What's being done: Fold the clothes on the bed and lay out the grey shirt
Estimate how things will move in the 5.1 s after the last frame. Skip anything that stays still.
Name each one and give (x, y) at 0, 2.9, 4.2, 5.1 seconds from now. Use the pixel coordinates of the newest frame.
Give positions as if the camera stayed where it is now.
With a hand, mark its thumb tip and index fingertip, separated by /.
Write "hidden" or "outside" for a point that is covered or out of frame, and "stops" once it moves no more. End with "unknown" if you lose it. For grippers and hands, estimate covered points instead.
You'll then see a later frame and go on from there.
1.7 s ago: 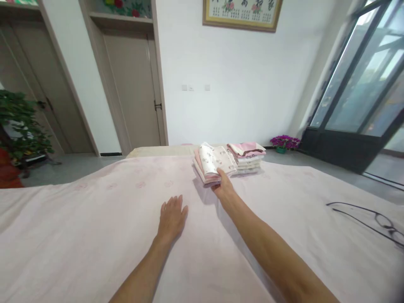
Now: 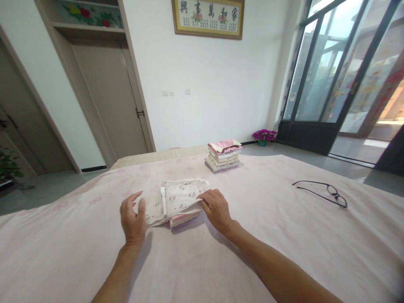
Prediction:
white floral garment: (172, 200) (33, 248) stops
salmon pink garment: (185, 219) (172, 205) (79, 240) (79, 240)
cream striped garment: hidden hidden (184, 201) (165, 215)
left hand: (145, 202)/(142, 195) (132, 198)/(132, 193) unknown
right hand: (202, 201)/(198, 201) (196, 203)/(195, 205) (199, 205)/(199, 194) (195, 211)/(192, 205)

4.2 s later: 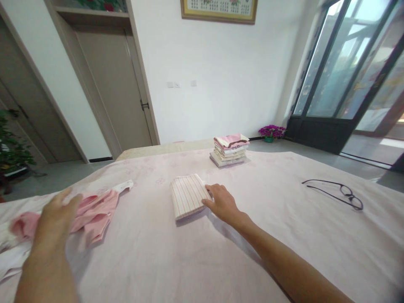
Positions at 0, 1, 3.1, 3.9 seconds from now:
cream striped garment: (189, 195) (171, 207) (41, 225) (41, 225)
purple garment: hidden hidden (188, 200) (167, 205)
right hand: (205, 199)/(205, 189) (200, 205)/(197, 199) (204, 205)/(200, 196) (196, 212)/(194, 202)

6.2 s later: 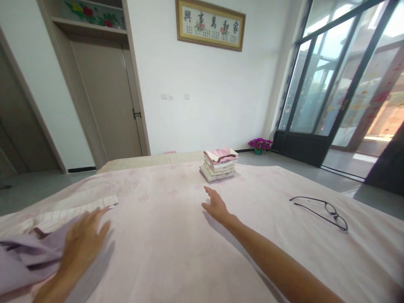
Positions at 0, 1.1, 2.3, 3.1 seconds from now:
purple garment: (28, 257) (14, 259) stops
pink and cream shirt with brown trim: (220, 154) (222, 153) (183, 209) (184, 210)
white shirt with gold print: hidden hidden (185, 230) (191, 235)
left hand: (107, 222)/(106, 210) (140, 228)/(141, 219) (137, 227)/(140, 222) (173, 231)/(170, 214)
right hand: (205, 204)/(205, 188) (216, 167)/(212, 166) (198, 195)/(198, 200) (200, 180)/(197, 186)

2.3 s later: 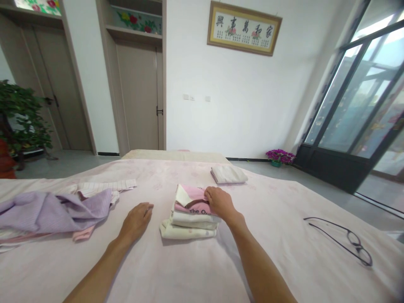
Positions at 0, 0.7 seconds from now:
left hand: (151, 209)/(153, 206) (183, 216)/(182, 202)
right hand: (208, 192)/(207, 197) (213, 177)/(209, 182)

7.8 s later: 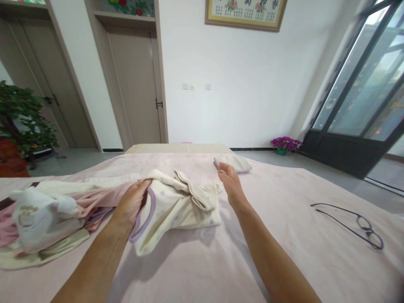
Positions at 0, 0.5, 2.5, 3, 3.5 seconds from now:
cream top with purple collar: (172, 206) (168, 220) (169, 214) (120, 209) (71, 203)
cream patterned pants: (210, 219) (210, 219) (210, 219) (210, 219) (188, 208)
left hand: (158, 178)/(161, 182) (162, 189)/(170, 185) (136, 177)/(134, 171) unknown
right hand: (217, 174)/(215, 166) (198, 187)/(193, 190) (193, 223)/(190, 217) (208, 203)/(205, 198) (197, 232)/(187, 215)

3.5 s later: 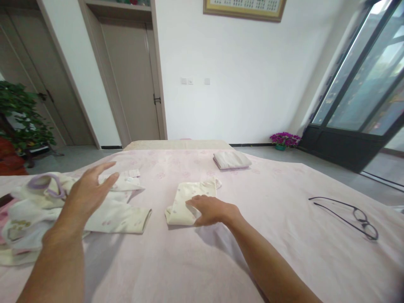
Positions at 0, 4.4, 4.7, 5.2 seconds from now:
cream top with purple collar: (69, 200) (69, 200) (69, 200) (122, 215)
cream patterned pants: (188, 204) (91, 202) (91, 202) (77, 196)
grey shirt: (232, 159) (221, 146) (192, 209) (193, 209)
light lilac garment: hidden (242, 137) (194, 184) (196, 185)
left hand: (120, 173)/(115, 165) (170, 197)/(176, 193) (169, 203)/(172, 195) (127, 195)/(134, 192)
right hand: (197, 226)/(188, 210) (227, 156)/(231, 150) (214, 199)/(205, 194) (215, 205)/(205, 197)

